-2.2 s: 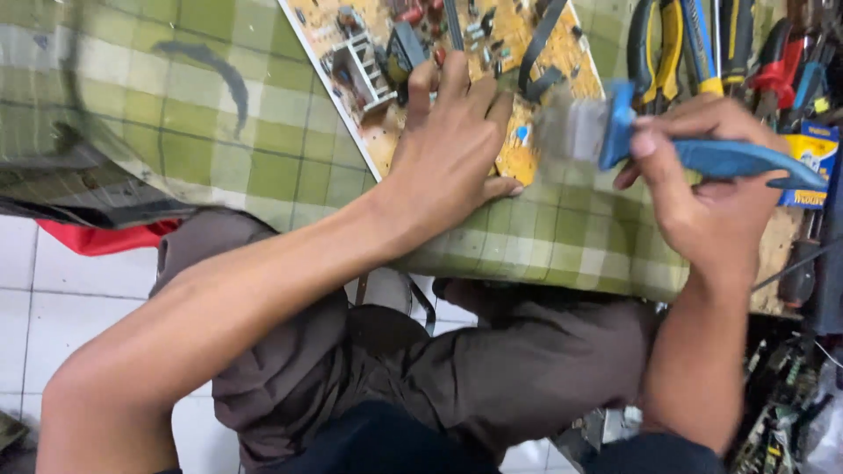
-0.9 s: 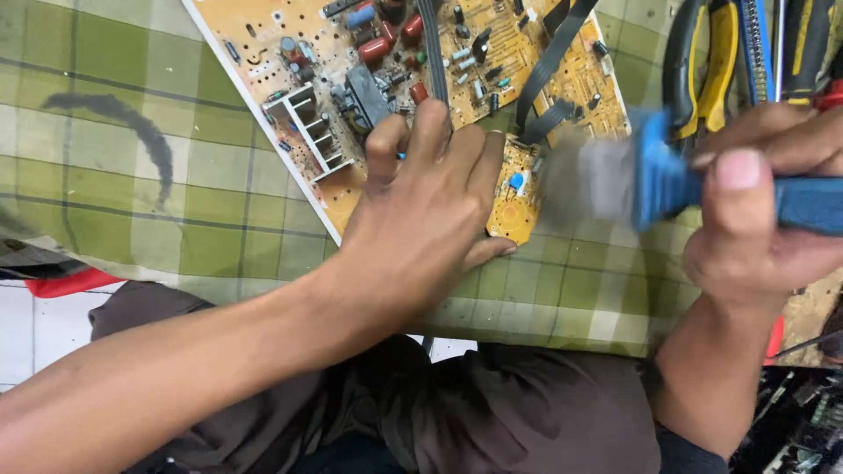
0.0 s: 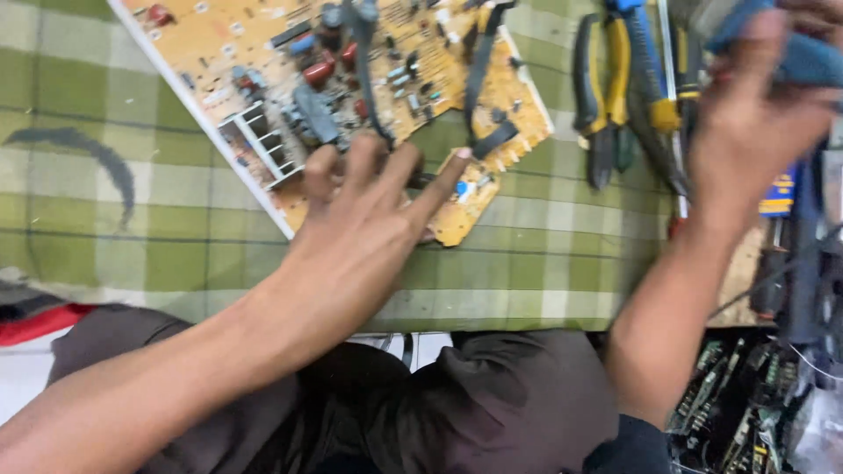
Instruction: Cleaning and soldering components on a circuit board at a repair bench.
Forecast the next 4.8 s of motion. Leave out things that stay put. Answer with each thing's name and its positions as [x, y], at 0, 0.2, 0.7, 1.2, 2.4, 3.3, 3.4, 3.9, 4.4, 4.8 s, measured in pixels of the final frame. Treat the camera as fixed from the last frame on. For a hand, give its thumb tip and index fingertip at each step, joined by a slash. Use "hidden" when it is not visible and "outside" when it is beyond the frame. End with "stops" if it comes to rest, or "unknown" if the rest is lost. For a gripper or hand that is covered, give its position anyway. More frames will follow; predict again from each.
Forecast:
blue-handled brush: [777, 50] [648, 82] [650, 48] stops
small orange circuit board with blue capacitor: [461, 200] [464, 191] [462, 199] [460, 195] [460, 181] [457, 192] [457, 191] [455, 191] [462, 193] [463, 188]
flat metal file: [659, 151] [667, 151] [686, 151] [544, 243] [495, 232] [530, 207] [521, 203] [516, 197] [523, 202] [519, 188]
left hand: [317, 252]/[452, 150] [324, 249]/[455, 155] [461, 247]/[449, 144] [455, 254]/[442, 147] [442, 236]/[416, 156] [432, 238]/[413, 182] [423, 221]/[412, 191] [407, 201]/[410, 200] [445, 235]/[439, 154] [452, 235]/[442, 150]
right hand: [774, 15]/[766, 26] [692, 107]/[667, 36] [696, 185]/[715, 168] [558, 270]/[561, 239] [521, 249]/[516, 237] [549, 226]/[551, 219] [539, 216]/[541, 216] [534, 214]/[538, 204] [543, 220]/[548, 213] [542, 215]/[547, 193]

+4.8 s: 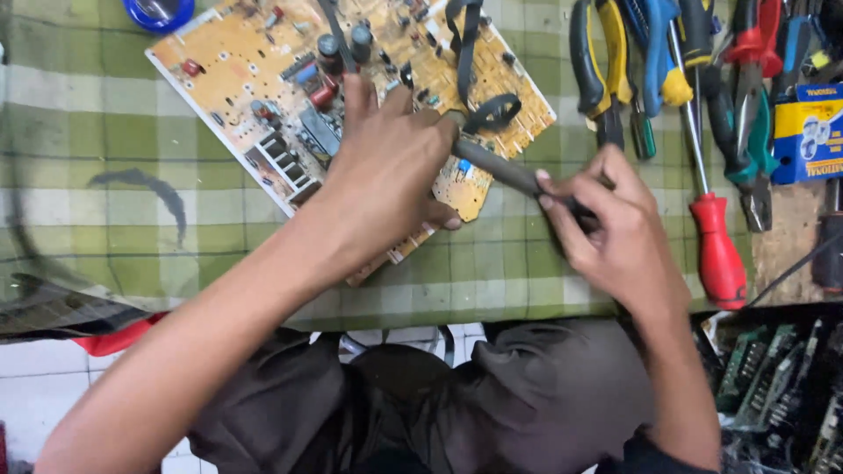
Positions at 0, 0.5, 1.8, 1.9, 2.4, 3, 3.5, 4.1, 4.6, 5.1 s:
flat metal file: [520, 179] [516, 194] [507, 197] [512, 203] [513, 204] [528, 222] [526, 211] [533, 203] [530, 202] [673, 135]
left hand: [457, 229]/[441, 151] [453, 232]/[437, 159] [449, 227]/[429, 161] [453, 234]/[435, 166] [437, 208]/[421, 183] [444, 235]/[422, 166] [421, 206]/[422, 179] [423, 203]/[422, 183] [448, 230]/[423, 153] [451, 227]/[427, 143]
right hand: [545, 203]/[549, 181] [539, 223]/[544, 194] [521, 214]/[532, 212] [532, 225]/[535, 215] [532, 223]/[531, 210] [550, 239]/[551, 229] [546, 228]/[553, 218] [554, 219]/[564, 208] [555, 220]/[560, 207] [688, 183]/[712, 168]

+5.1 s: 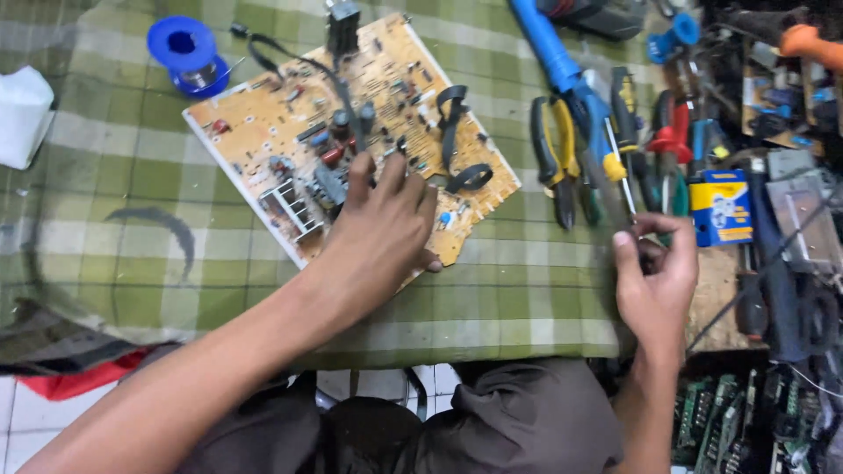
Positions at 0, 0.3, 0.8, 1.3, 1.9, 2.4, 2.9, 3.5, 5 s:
small orange circuit board with blue capacitor: [448, 232] [447, 226] [447, 210] [458, 202] [449, 219] [444, 222] [440, 225] [454, 202] [442, 203]
flat metal file: [610, 198] [621, 179] [617, 220] stops
left hand: [434, 268]/[416, 196] [391, 234]/[415, 199] [373, 229]/[418, 187] [351, 211]/[437, 163] [435, 256]/[438, 216] [431, 246]/[437, 207] [404, 217]/[437, 202] [415, 169]/[390, 128] [366, 125]/[334, 98]
right hand: [624, 235]/[640, 223] [614, 218]/[635, 198] [469, 193]/[461, 173] [496, 182]/[493, 161] [464, 216]/[459, 198] [460, 218]/[453, 200] [453, 224]/[449, 206] [492, 171]/[480, 151] [360, 282]/[355, 268]

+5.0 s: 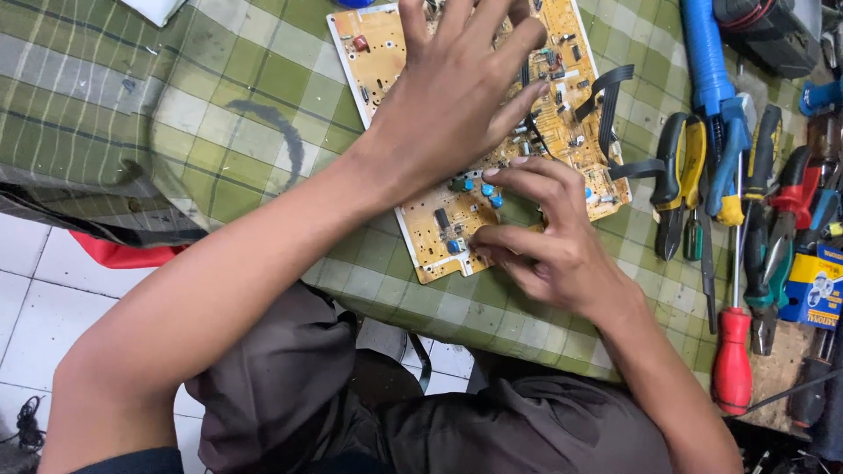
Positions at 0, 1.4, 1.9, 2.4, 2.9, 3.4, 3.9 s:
large orange circuit board: [481, 118] [481, 118] [481, 118] [481, 118] [481, 118] [481, 118] [480, 136]
small orange circuit board with blue capacitor: [599, 195] [603, 223] [621, 237] stops
blue spool of solder wire: [353, 3] outside outside [475, 93] [461, 87] [445, 82] [444, 79]
left hand: [544, 85]/[526, 44] outside outside [545, 144]/outside [519, 136]/outside [511, 122]/outside [507, 115]/outside
right hand: [473, 249]/[474, 233] [585, 207]/[593, 181] [546, 217]/[554, 167] [552, 130]/[569, 66] [542, 137]/[570, 127] [619, 81]/[622, 94] [503, 130]/[499, 76]

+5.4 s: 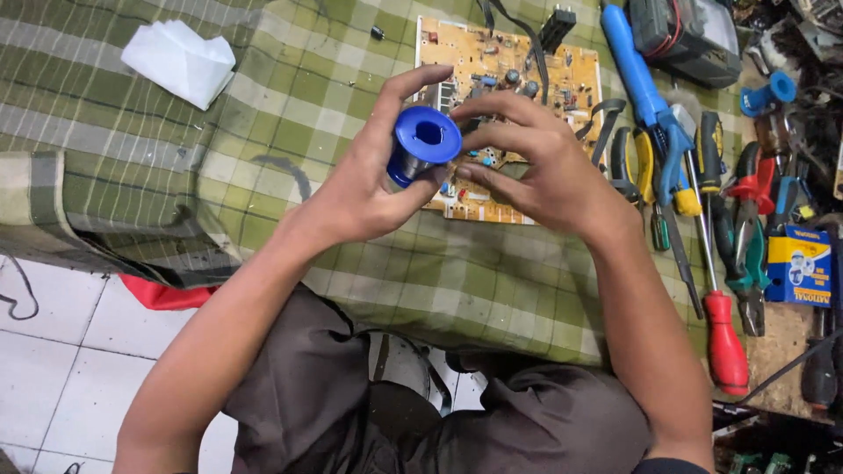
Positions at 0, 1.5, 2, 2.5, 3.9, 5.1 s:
blue spool of solder wire: [421, 147] [422, 180] [414, 179] [423, 182] [351, 114] [343, 103]
orange-handled soldering iron: hidden hidden hidden [748, 173] outside hidden
left hand: [442, 173]/[445, 69] [443, 207]/[452, 93] [417, 220]/[439, 90] [418, 214]/[452, 103] [385, 106]/[363, 134] [453, 134]/[461, 110]
right hand: [453, 178]/[452, 153] outside unknown

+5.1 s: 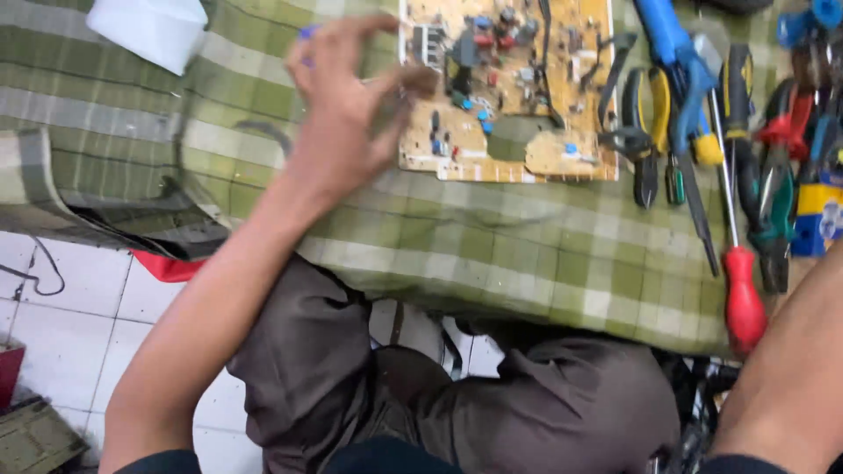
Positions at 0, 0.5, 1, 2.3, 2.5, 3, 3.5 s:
yellow and black cutting pliers: [645, 134] [645, 134] [645, 134] [761, 141] [700, 125] [554, 192] [525, 191]
left hand: [427, 95]/[433, 68] [436, 161]/[431, 155] [433, 145]/[437, 162] [435, 160]/[444, 167] [436, 158]/[450, 158] [454, 174]/[447, 163] [456, 166]/[446, 156]

